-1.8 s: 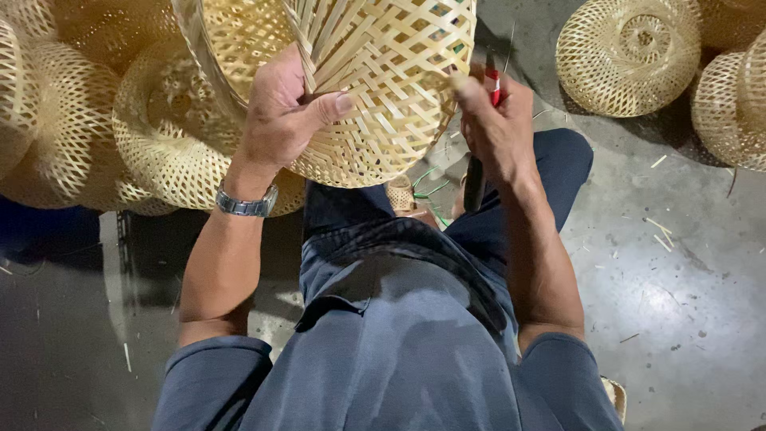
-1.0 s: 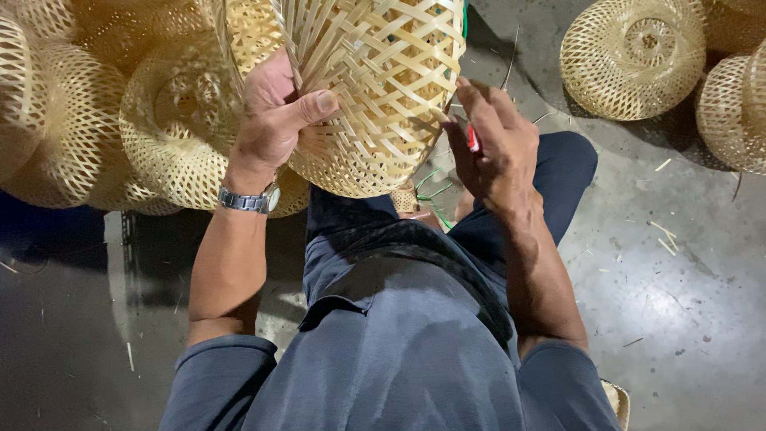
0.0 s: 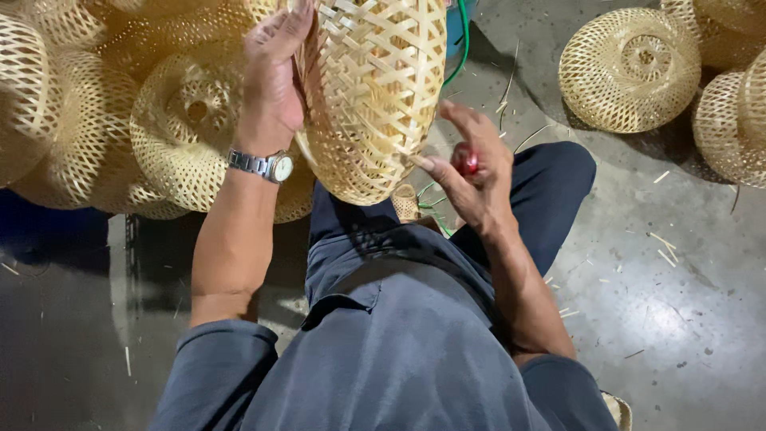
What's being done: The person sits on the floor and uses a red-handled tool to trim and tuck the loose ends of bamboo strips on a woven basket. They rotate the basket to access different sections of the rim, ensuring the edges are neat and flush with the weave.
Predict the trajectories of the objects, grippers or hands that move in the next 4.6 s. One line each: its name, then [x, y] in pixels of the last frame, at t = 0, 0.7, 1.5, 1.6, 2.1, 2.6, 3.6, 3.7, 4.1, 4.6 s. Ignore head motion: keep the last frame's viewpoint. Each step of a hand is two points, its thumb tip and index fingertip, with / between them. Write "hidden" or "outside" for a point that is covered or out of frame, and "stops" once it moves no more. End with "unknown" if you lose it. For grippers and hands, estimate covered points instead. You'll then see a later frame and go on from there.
woven bamboo basket: [369, 81] [383, 103] [376, 109] [376, 109] [371, 103] [353, 69] [350, 78] [351, 77] [351, 73] [339, 70]
red-handled knife: [469, 163] [469, 156] [446, 185] [435, 185] [428, 186] [468, 195] [473, 120] [469, 117] [461, 118] [505, 119]
left hand: [305, 11]/[317, 4] [311, 28]/[330, 21] [303, 44]/[327, 39] [304, 43]/[327, 36] [317, 44]/[325, 46] [308, 10]/outside [343, 33]/[346, 30] [352, 34]/[355, 30] [352, 25]/[355, 24] [310, 20]/[314, 7]
right hand: [422, 159]/[448, 103] [407, 188]/[437, 113] [393, 196]/[405, 130] [390, 194]/[398, 130] [393, 174]/[400, 138] [465, 140]/[446, 145] [446, 107]/[433, 82] [444, 111]/[424, 83] [443, 101]/[428, 75] [478, 102]/[476, 91]

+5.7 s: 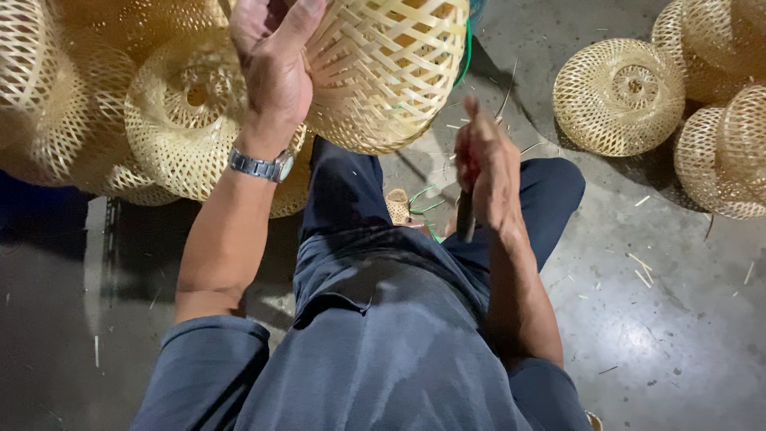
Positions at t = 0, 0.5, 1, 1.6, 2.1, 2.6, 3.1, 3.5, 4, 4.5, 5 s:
woven bamboo basket: [365, 50] [364, 47] [360, 47] [338, 51] [336, 48] [320, 18] [304, 7] [332, 36] [338, 45] [336, 43] [327, 52]
red-handled knife: [469, 174] [445, 181] [447, 189] [463, 188] [451, 199] [463, 198] [483, 182] [474, 178] [435, 167] [436, 168] [472, 167]
left hand: [313, 7]/outside [309, 51]/[299, 34] [323, 76]/[299, 45] [286, 69]/[268, 44] [306, 91]/[274, 58] [338, 108]/[296, 72] [323, 72]/[293, 59] [247, 33]/[258, 41] [262, 43]/[267, 43] [273, 57]/[270, 48] [261, 49]/[264, 48]
right hand: [486, 122]/[464, 101] [448, 137]/[475, 82] [458, 126]/[476, 77] [474, 131]/[489, 86] [452, 136]/[472, 82] [465, 125]/[469, 84] [497, 116]/[517, 81] [476, 132]/[507, 88] [423, 129]/[461, 69] [427, 112]/[454, 63] [472, 117]/[489, 70]

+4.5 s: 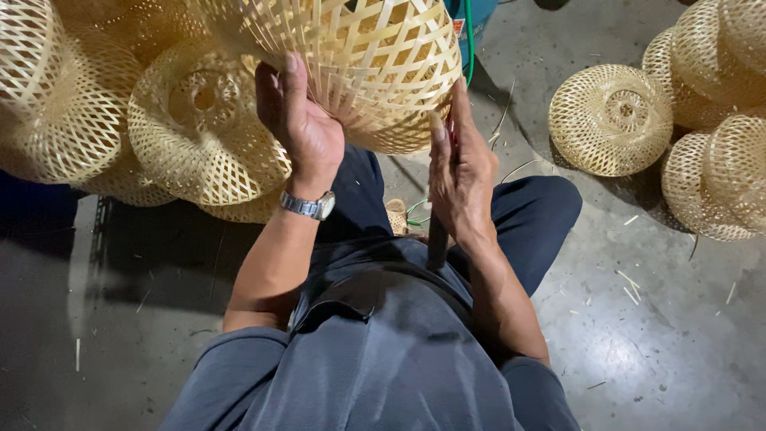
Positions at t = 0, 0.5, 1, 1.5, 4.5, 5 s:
woven bamboo basket: [353, 54] [342, 61] [349, 61] [362, 76] [403, 85] [398, 82]
red-handled knife: [443, 180] [476, 181] [448, 183] [459, 168] [480, 153] [490, 163]
left hand: [289, 64]/[287, 54] [278, 55]/[281, 54] [294, 67]/[287, 54] [320, 56]/[315, 79] unknown
right hand: [437, 126]/[466, 80] [479, 132]/[497, 89] [441, 128]/[469, 84] [450, 147]/[466, 108] [473, 147]/[492, 108] [489, 152]/[515, 114]

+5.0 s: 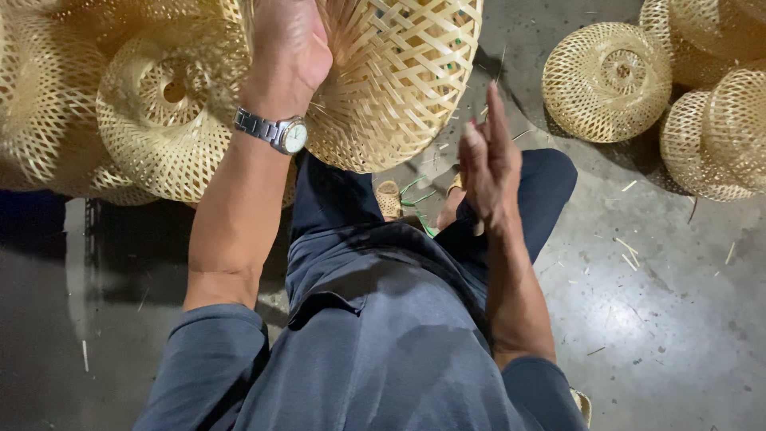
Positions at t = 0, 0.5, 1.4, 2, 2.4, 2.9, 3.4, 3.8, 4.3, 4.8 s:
woven bamboo basket: [371, 61] [366, 58] [333, 49] [347, 54] [343, 53] [354, 71] [352, 71] [350, 67] [337, 67] [334, 65]
red-handled knife: [476, 141] [463, 135] [424, 186] [458, 134] [471, 144] [476, 147] [451, 152] [438, 149] [449, 138] [443, 135]
right hand: [474, 129]/[500, 86] [457, 124]/[493, 77] [421, 149]/[433, 112] [443, 117]/[497, 68] [458, 120]/[494, 74] [463, 127]/[503, 64] [448, 134]/[490, 74] [432, 145]/[478, 93] [438, 125]/[489, 74] [430, 131]/[476, 77]

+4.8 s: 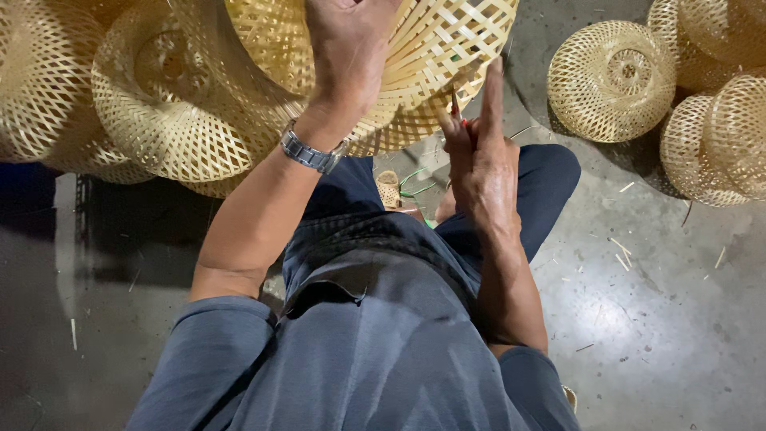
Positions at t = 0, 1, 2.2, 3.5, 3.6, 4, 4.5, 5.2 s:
woven bamboo basket: [353, 46] [377, 43] [390, 51] [395, 63] [386, 61] [399, 39] [405, 32] [394, 36]
red-handled knife: [458, 126] [494, 126] [486, 157] [508, 169] [501, 160] [490, 145] [488, 144] [491, 153]
left hand: outside outside [377, 0]/outside [384, 13]/outside [379, 8]/outside [392, 10]/outside [400, 23]/outside [374, 20]/outside
right hand: [445, 122]/[497, 68] [489, 117]/[515, 77] [458, 141]/[481, 97] [519, 140]/[527, 96] [506, 141]/[521, 100] [482, 138]/[518, 91] [482, 135]/[521, 86] [492, 121]/[515, 82]

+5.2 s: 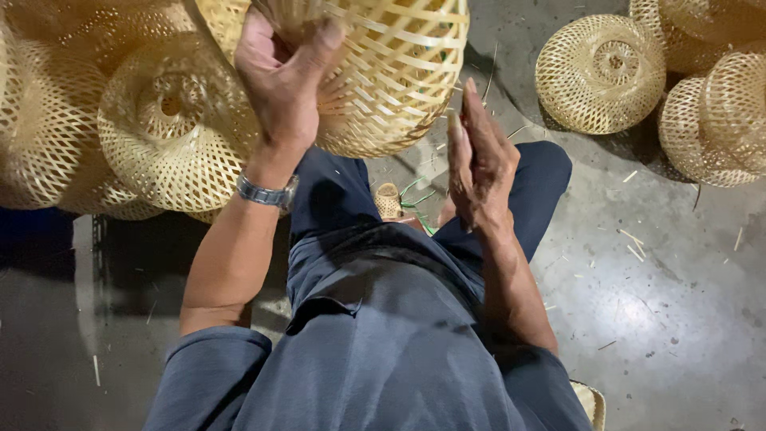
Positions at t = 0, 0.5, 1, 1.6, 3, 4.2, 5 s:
woven bamboo basket: [353, 50] [361, 62] [367, 60] [364, 84] [354, 55] [317, 45] [312, 54]
red-handled knife: [467, 150] [479, 155] [489, 142] [451, 148] [465, 144] [444, 119] [496, 127]
left hand: [330, 38]/[313, 7] [273, 31]/[299, 14] [281, 31]/[302, 11] [294, 23]/[320, 26] outside [369, 12]/outside [348, 12]/outside
right hand: [463, 119]/[480, 78] [494, 115]/[499, 81] [455, 130]/[460, 122] [400, 168]/[426, 114] [440, 132]/[439, 120] [417, 115]/[465, 57] [512, 83]/[535, 47]

